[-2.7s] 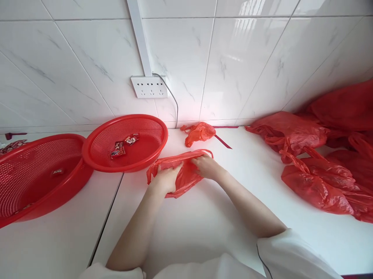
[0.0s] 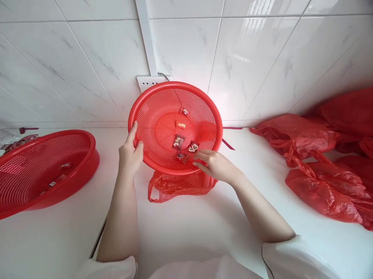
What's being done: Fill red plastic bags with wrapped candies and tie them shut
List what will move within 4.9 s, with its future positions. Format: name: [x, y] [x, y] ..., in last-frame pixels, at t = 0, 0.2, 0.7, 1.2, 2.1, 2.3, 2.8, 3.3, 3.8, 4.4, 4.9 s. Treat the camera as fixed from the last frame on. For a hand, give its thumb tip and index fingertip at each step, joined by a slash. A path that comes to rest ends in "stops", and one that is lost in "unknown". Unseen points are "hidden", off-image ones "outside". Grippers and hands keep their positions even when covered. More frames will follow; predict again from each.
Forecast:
red plastic colander basket: [175, 128] [185, 127] [168, 127] [160, 126] [175, 133] [189, 131] [166, 127] [149, 123] [154, 126] [186, 130] [166, 127]
dark red candy packet: [184, 157] [186, 158] [193, 161] [193, 158] [183, 180] stops
small orange-red wrapped candy: [181, 125] [181, 134] [179, 152] [175, 151] [183, 159] [186, 160] [191, 162] [191, 163] hidden hidden hidden
red and white wrapped candy: [194, 147] [202, 148] [186, 145] [181, 144] [191, 153] [202, 155] [185, 150] [174, 145] [177, 148] [187, 155] [197, 162]
dark red and white wrapped candy: [178, 142] hidden hidden hidden hidden hidden [179, 153] [169, 149] [171, 151] [193, 159] [179, 159]
small red wrapped candy: [185, 112] [196, 110] [176, 111] [169, 111] [184, 118] [201, 116] [188, 143] [176, 138] [179, 141] [185, 143] [190, 144]
left hand: [141, 143]/[134, 124] [147, 143]/[143, 122] [137, 143]/[131, 123] [130, 144]/[123, 124] [142, 145]/[139, 124] [149, 144]/[147, 122] [132, 145]/[126, 123] [117, 145]/[108, 122] [122, 145]/[114, 123] [146, 144]/[142, 121] [133, 142]/[127, 123]
right hand: [196, 163]/[192, 161] [187, 172]/[186, 156] [190, 166]/[186, 162] [191, 162]/[194, 164] [192, 165]/[187, 161] [188, 173]/[188, 160] [193, 167]/[188, 167] [192, 167]/[190, 167] [197, 175]/[196, 181] [193, 166]/[196, 153] [198, 163]/[189, 160]

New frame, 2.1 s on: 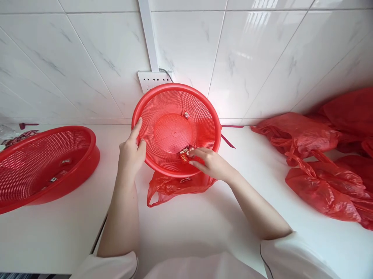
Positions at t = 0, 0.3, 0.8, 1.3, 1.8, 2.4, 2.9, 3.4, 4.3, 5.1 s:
red plastic colander basket: [176, 130] [190, 129] [167, 124] [150, 120] [155, 123] [187, 127] [167, 124] [150, 114] [175, 119] [149, 118]
small orange-red wrapped candy: [184, 157] [186, 158] [191, 160] [192, 160] hidden hidden hidden hidden hidden [190, 170]
red and white wrapped candy: [191, 150] [203, 153] [186, 147] [175, 142] [178, 146] [188, 153] [197, 159] [186, 175] hidden [197, 183]
dark red and white wrapped candy: hidden hidden [179, 150] [170, 146] [172, 148] [193, 157] [179, 156] [174, 146] [184, 168] [170, 179]
small red wrapped candy: [185, 115] [203, 113] [189, 140] [177, 135] [180, 139] [186, 140] [191, 142] [182, 130] [196, 143] [178, 138]
left hand: [143, 142]/[140, 120] [150, 141]/[147, 119] [133, 141]/[126, 119] [117, 141]/[108, 118] [122, 141]/[115, 119] [146, 140]/[143, 117] [134, 139]/[128, 119] [119, 139]/[106, 117] [136, 138]/[132, 115] [116, 139]/[107, 117]
right hand: [192, 163]/[188, 158] [188, 170]/[189, 158] [194, 165]/[188, 165] [193, 164]/[190, 164] [197, 173]/[196, 179] [194, 164]/[196, 151] [199, 160]/[189, 158] [184, 174]/[180, 177] [187, 175]/[178, 163] [202, 169]/[204, 173]

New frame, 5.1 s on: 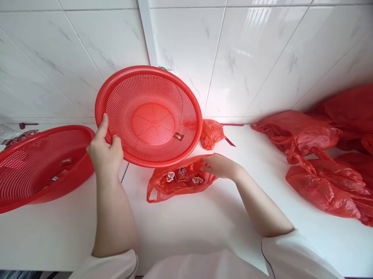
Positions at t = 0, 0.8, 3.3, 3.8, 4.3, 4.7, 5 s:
red plastic colander basket: [149, 116] [167, 123] [184, 111] [191, 102] outside outside [37, 190]
red plastic colander basket: [45, 166] [45, 166] hidden [118, 138] [135, 138] [147, 139] [148, 139]
small red wrapped candy: [178, 136] [190, 164] [180, 165] stops
left hand: [116, 137]/[106, 115] [127, 137]/[122, 115] unknown
right hand: [202, 167]/[204, 171] [193, 168]/[184, 165] [220, 142]/[228, 129] [227, 140]/[239, 125] [119, 169]/[129, 149] [61, 213]/[78, 186] [89, 187]/[93, 177]

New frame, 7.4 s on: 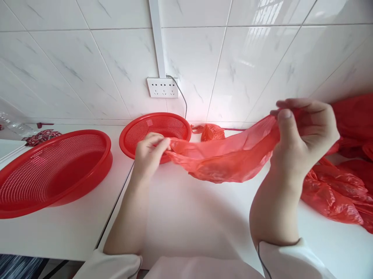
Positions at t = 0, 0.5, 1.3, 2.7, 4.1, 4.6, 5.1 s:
red plastic bag: [224, 159] [196, 172] [179, 172] [191, 169] [205, 155] [214, 179] [276, 165]
left hand: [171, 141]/[172, 150] [211, 183]/[212, 166] [184, 142]/[198, 157] [187, 152]/[185, 152] [159, 131]/[160, 151] [184, 147]/[185, 152] [189, 148]/[187, 152]
right hand: [288, 111]/[287, 102] [211, 170]/[200, 168] [212, 152]/[211, 136] [203, 142]/[204, 147] unknown

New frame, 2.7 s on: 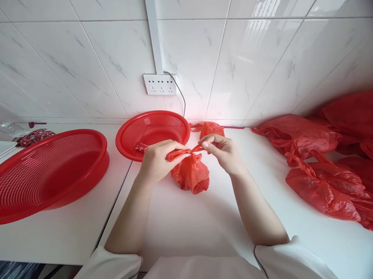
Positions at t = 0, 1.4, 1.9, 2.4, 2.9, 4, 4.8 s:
red plastic bag: [191, 170] [205, 156] [215, 179] [277, 164] hidden hidden hidden
red plastic bag: [211, 131] [211, 131] [211, 131] [211, 131] [211, 131] [199, 138] [189, 161]
left hand: [186, 153]/[185, 153] [157, 132]/[159, 152] [183, 148]/[184, 152] [188, 149]/[186, 153] [187, 146]/[185, 152] [181, 135]/[185, 139] [186, 146]/[173, 161]

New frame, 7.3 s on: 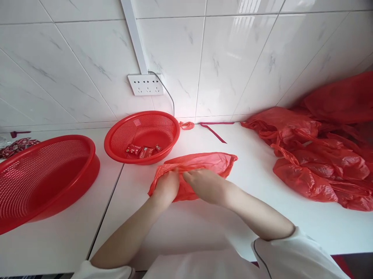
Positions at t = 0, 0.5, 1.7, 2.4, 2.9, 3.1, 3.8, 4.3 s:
red plastic colander basket: [142, 137] [142, 137] [142, 137] [140, 140] [138, 134] [145, 130] [164, 127] [134, 121]
red plastic bag: [191, 174] [181, 186] [178, 188] [176, 179] stops
small red and silver wrapped candy: [157, 148] [157, 148] [157, 148] [157, 149] [163, 149] [169, 148] [181, 154] [180, 157]
left hand: [176, 178]/[178, 179] [171, 184]/[170, 182] [159, 203]/[173, 173] [145, 156]/[158, 163] [158, 168]/[161, 164] [162, 170]/[166, 167] [175, 178]/[180, 168] [160, 170]/[165, 164]
right hand: [194, 185]/[190, 188] [195, 180]/[193, 178] [205, 189]/[194, 178] [194, 178]/[186, 163] [190, 173]/[184, 164] [186, 162]/[181, 160] [184, 158]/[178, 153] [180, 154]/[177, 152]

